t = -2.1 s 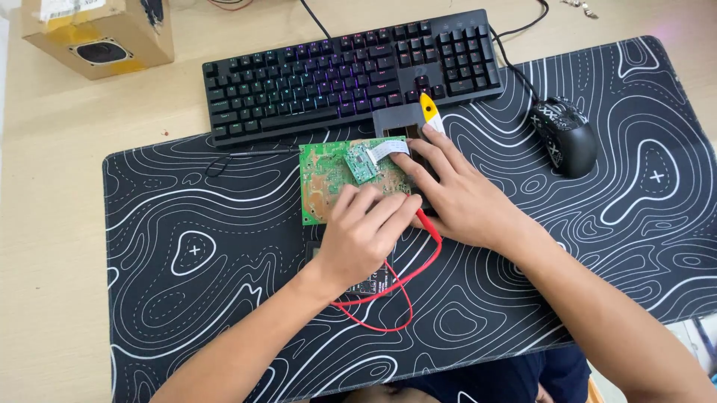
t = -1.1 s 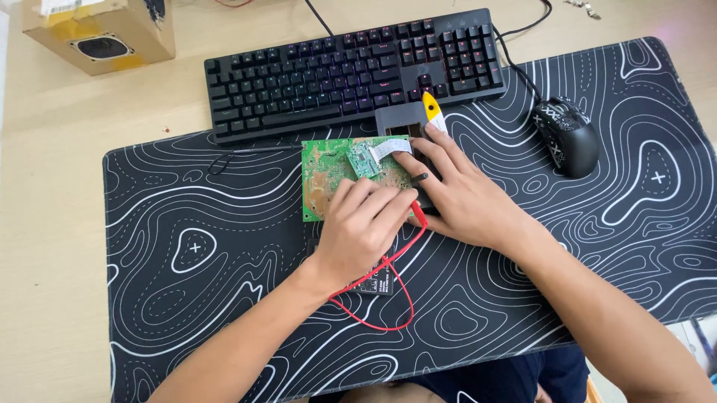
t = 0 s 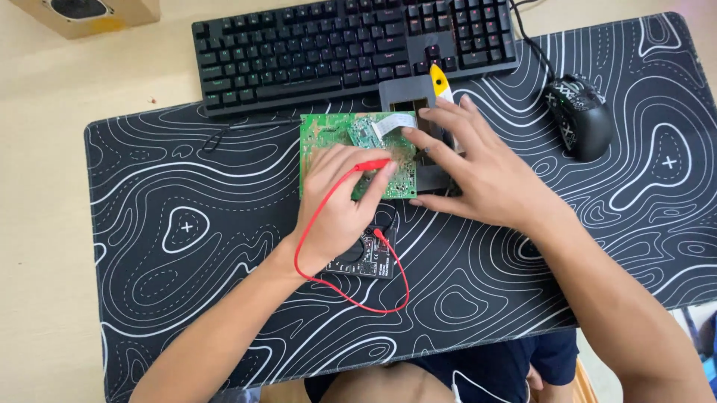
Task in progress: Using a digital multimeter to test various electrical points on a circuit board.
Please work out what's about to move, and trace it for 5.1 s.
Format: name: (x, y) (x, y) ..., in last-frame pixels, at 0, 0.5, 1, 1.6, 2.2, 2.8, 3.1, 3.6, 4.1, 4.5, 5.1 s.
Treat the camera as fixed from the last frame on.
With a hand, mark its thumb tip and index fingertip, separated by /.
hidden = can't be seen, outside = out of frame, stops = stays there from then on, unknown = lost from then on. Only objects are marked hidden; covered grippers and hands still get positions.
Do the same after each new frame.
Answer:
red multimeter probe: (374, 165) (367, 166) (325, 143) (333, 150) (339, 152) (352, 161) stops
black multimeter probe: hidden hidden hidden (436, 151) (440, 148) (442, 144) (444, 143) (446, 141) stops
left hand: (392, 165)/(388, 164) (386, 165)/(382, 160) (343, 148)/(353, 142) (352, 157)/(358, 152) (356, 159)/(361, 152) (370, 166)/(364, 166) stops
right hand: (412, 200)/(406, 132) (420, 180)/(420, 135) (417, 173)/(418, 124) (443, 149)/(438, 140) (452, 143)/(443, 139) (453, 140)/(444, 138) (453, 138)/(445, 136) (456, 135)/(446, 134) (458, 130)/(447, 133) (458, 133)/(448, 134) (461, 128)/(456, 128)

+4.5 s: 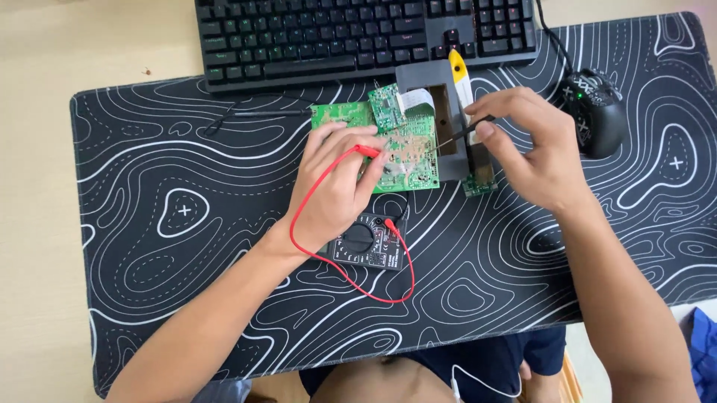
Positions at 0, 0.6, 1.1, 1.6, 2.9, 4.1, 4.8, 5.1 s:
red multimeter probe: (369, 151) (369, 150) (366, 152) (342, 155) (351, 183) (361, 185) (366, 187) (370, 181)
black multimeter probe: (468, 130) (468, 129) (469, 128) (474, 134) (454, 119) (454, 161) (452, 155) (460, 153)
left hand: (388, 156)/(380, 155) (383, 154)/(378, 156) (382, 155)/(381, 158) (368, 154)/(371, 154) (366, 194)/(370, 200) (378, 197)/(372, 200) (385, 197)/(381, 202) (388, 192)/(380, 195)
right hand: (481, 123)/(470, 124) (483, 119)/(477, 118) (484, 117)/(476, 118) (486, 118)/(480, 136) (438, 122)/(449, 119) (438, 158)/(442, 148) (442, 157)/(438, 148) (443, 153)/(446, 147)

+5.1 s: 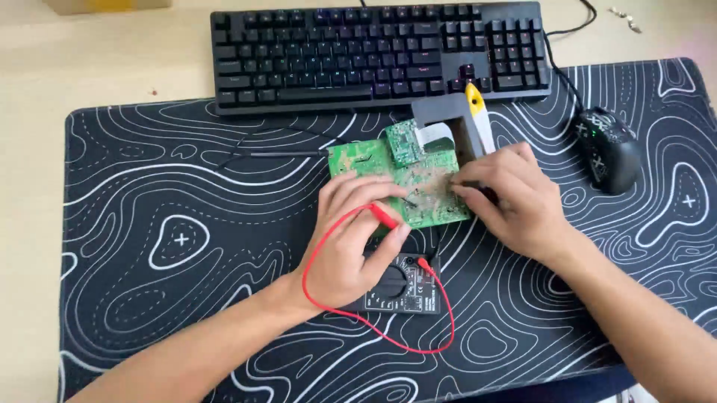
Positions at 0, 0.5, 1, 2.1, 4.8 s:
red multimeter probe: (384, 216) (354, 208) (304, 205) (319, 226) (325, 237)
black multimeter probe: (475, 186) (477, 180) (487, 173) (479, 174) (475, 159)
left hand: (405, 227)/(394, 230) (382, 214)/(380, 216) (329, 207)/(332, 209) (341, 225)/(349, 226) outside
right hand: (456, 186)/(460, 181) (459, 184)/(458, 183) (462, 180)/(466, 180) (461, 180)/(458, 180) (468, 174)/(474, 173)

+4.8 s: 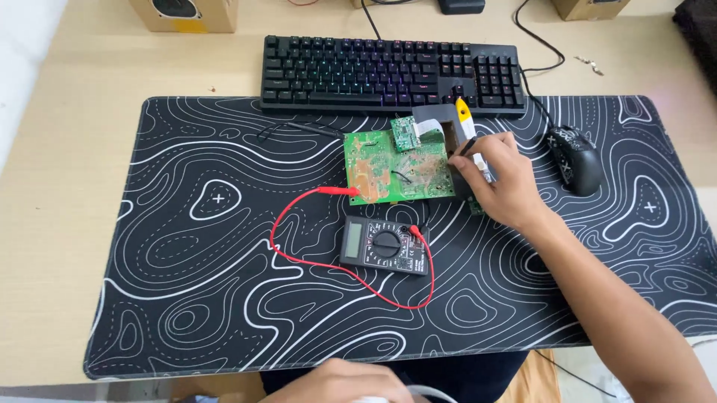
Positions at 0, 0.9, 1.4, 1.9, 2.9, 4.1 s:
red multimeter probe: (337, 190) (337, 190) (337, 190) (345, 162) (341, 167) (340, 167)
black multimeter probe: (465, 149) (466, 147) (489, 152) (481, 163) (488, 167) (489, 167)

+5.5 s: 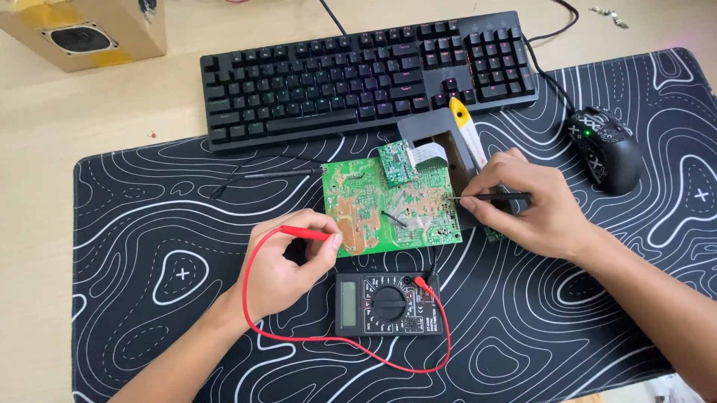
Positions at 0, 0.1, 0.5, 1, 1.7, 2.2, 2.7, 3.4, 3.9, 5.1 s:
red multimeter probe: (307, 233) (307, 232) (306, 232) (279, 220) (285, 200) (287, 192) (288, 176) (295, 183) (309, 166) (293, 159)
left hand: (338, 238)/(339, 242) (338, 238)/(339, 242) (335, 235)/(343, 239) (308, 214)/(319, 211) (310, 197)/(320, 187) (315, 189)/(324, 188) (322, 184)/(328, 194) (323, 184)/(328, 193) (333, 180)/(338, 187) (321, 176)/(332, 181)

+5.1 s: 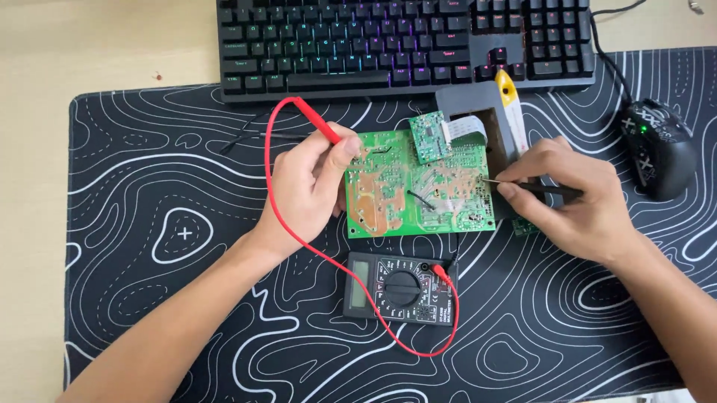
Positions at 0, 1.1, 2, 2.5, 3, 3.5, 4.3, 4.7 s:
red multimeter probe: (319, 122) (311, 149) (317, 145) (333, 145) (331, 145) (346, 165) (338, 169) (336, 174)
left hand: (350, 145)/(359, 152) (343, 156)/(348, 163) (348, 155)/(352, 165) (358, 154)/(355, 169) (358, 156)/(360, 167) (367, 163)/(367, 166) (358, 169)/(362, 166) (361, 167)/(368, 161)

